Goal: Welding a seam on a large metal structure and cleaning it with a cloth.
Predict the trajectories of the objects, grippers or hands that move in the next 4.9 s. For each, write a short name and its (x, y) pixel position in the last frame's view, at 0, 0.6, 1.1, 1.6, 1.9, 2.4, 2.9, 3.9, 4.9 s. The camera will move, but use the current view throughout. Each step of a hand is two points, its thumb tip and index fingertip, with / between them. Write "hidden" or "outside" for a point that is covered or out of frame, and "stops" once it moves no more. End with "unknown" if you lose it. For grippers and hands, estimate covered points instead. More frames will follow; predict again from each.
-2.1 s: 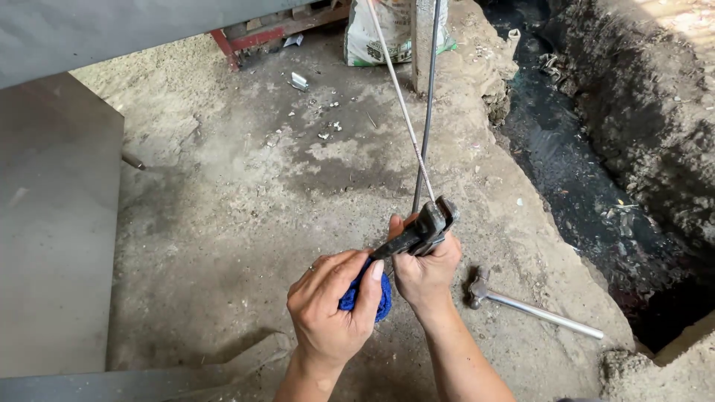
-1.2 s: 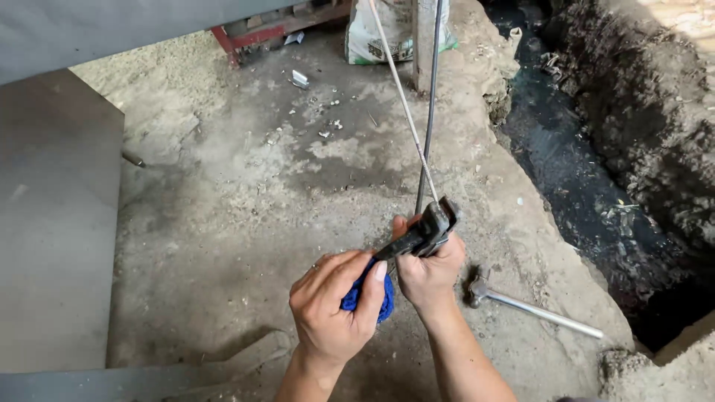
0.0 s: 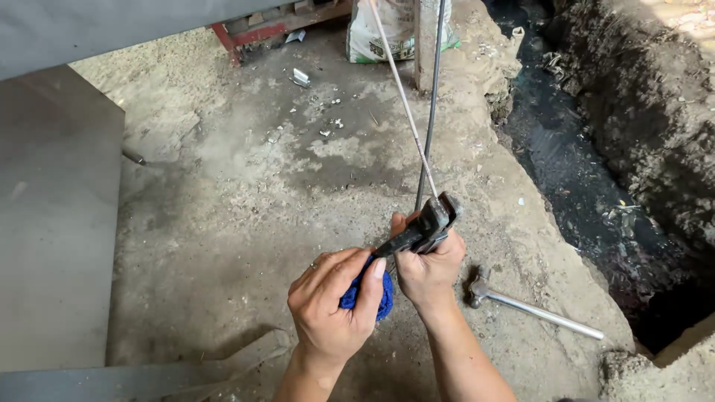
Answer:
black welding electrode holder with rod: (426, 227) (429, 233) (426, 227) (425, 225) (426, 228) (425, 225) (428, 224) (443, 215) (443, 217)
blue cloth: (371, 293) (371, 296) (370, 292) (370, 291) (371, 294) (369, 290) (372, 290) (320, 7) (347, 5)
left hand: (377, 260)/(368, 248) (380, 264)/(370, 253) (377, 260)/(368, 248) (378, 258)/(368, 245) (378, 260)/(369, 248) (377, 259)/(365, 247) (379, 260)/(370, 250) outside (316, 26)/outside

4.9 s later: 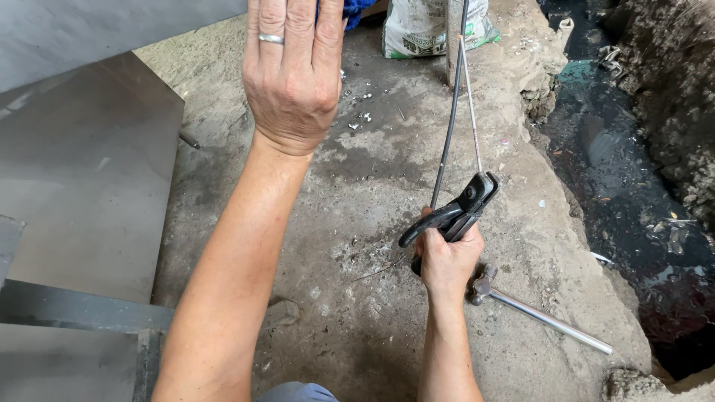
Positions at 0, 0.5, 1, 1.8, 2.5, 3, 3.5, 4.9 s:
black welding electrode holder with rod: (460, 212) (462, 214) (456, 216) (462, 220) (469, 222) (477, 219) (489, 226) (351, 213)
blue cloth: (352, 9) (363, 11) outside outside outside (395, 3) hidden (369, 271)
ball-peen hammer with metal handle: (527, 310) (527, 310) (527, 310) (527, 310) (527, 310) (527, 310) (527, 310) (505, 296)
left hand: (326, 29)/outside (333, 24)/outside (348, 17)/outside (369, 20)/outside (374, 25)/outside (370, 17)/outside unknown
right hand: (427, 214)/(433, 225) (430, 217)/(437, 223) (424, 220)/(429, 228) (430, 215)/(436, 228) (435, 218)/(441, 226) (442, 218)/(450, 231) (452, 222)/(461, 236) (505, 252)/(509, 263)

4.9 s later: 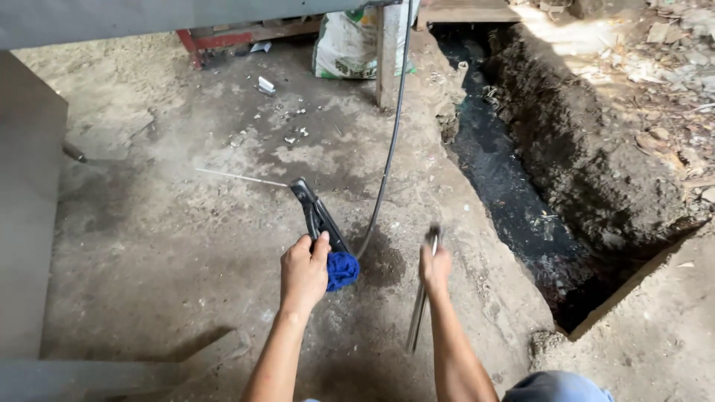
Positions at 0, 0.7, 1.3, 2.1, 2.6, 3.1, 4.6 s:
black welding electrode holder with rod: (318, 218) (320, 209) (325, 211) (339, 231) (396, 301) (442, 175) (371, 81)
blue cloth: (341, 270) (343, 267) (348, 269) (359, 287) (450, 369) (695, 322) (561, 84)
ball-peen hammer with metal handle: (426, 279) (357, 65) (407, 135) (430, 38) outside hidden outside
left hand: (325, 233)/(323, 248) (330, 230)/(323, 247) (334, 232)/(329, 249) (348, 251)/(344, 267) (411, 321)/(403, 337) (533, 210)/(491, 256) (448, 72)/(446, 114)
right hand: (423, 244)/(425, 253) (365, 85)/(368, 68) (386, 147)/(394, 125) (388, 102)/(391, 84) (512, 83)/(492, 108) outside outside/(393, 8)

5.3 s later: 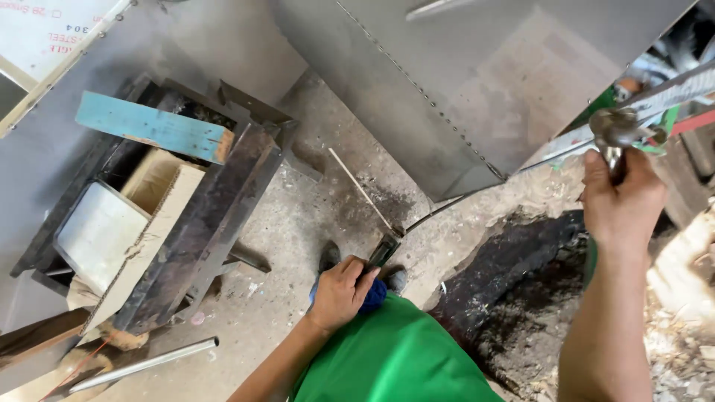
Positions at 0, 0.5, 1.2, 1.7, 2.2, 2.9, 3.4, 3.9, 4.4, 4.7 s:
black welding electrode holder with rod: (381, 255) (373, 249) (417, 219) (507, 233) (509, 233) (421, 201) (410, 207) (407, 199) stops
blue cloth: (372, 294) (339, 296) (310, 288) (369, 92) (383, 12) (333, 8) stops
ball-peen hammer with metal handle: (609, 173) (572, 166) (462, 160) stops
left hand: (375, 271)/(363, 271) (365, 272)/(356, 272) (375, 252)/(369, 260) (362, 74)/(350, 38) (424, 5)/outside (364, 219)/(392, 205) (370, 217)/(388, 200) (372, 211)/(388, 193) stops
right hand: (602, 153)/(607, 154) (551, 146)/(571, 132) (422, 245)/(417, 230) (478, 255)/(477, 235) (477, 254)/(475, 232) (419, 235)/(441, 204) (412, 234)/(432, 202) (406, 225)/(427, 195) stops

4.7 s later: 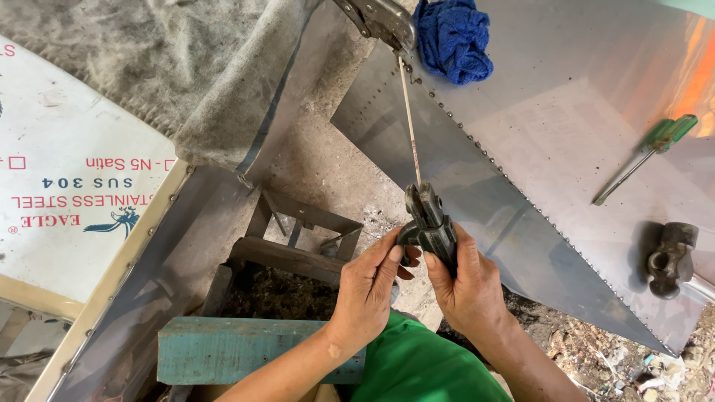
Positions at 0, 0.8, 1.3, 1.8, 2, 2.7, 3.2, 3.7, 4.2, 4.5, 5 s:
black welding electrode holder with rod: (431, 229) (430, 234) (435, 234) (434, 232) (436, 233) (439, 237) (445, 238) (439, 234) (437, 237) (431, 236) (401, 249)
left hand: (400, 251)/(409, 225) (399, 256)/(410, 232) (403, 257)/(413, 232) (402, 255)/(412, 230) (404, 255)/(413, 232) (405, 258)/(415, 235) (408, 259)/(419, 235) (405, 253)/(418, 230) (403, 254)/(415, 233) (399, 253)/(410, 230) (378, 256)/(395, 242)
right hand: (430, 255)/(447, 221) (431, 261)/(448, 225) (434, 262)/(452, 226) (434, 259)/(451, 228) (434, 261)/(452, 229) (438, 265)/(455, 235) (442, 267)/(459, 235) (436, 261)/(455, 228) (436, 269)/(457, 236) (429, 266)/(452, 233) (405, 285)/(434, 230)

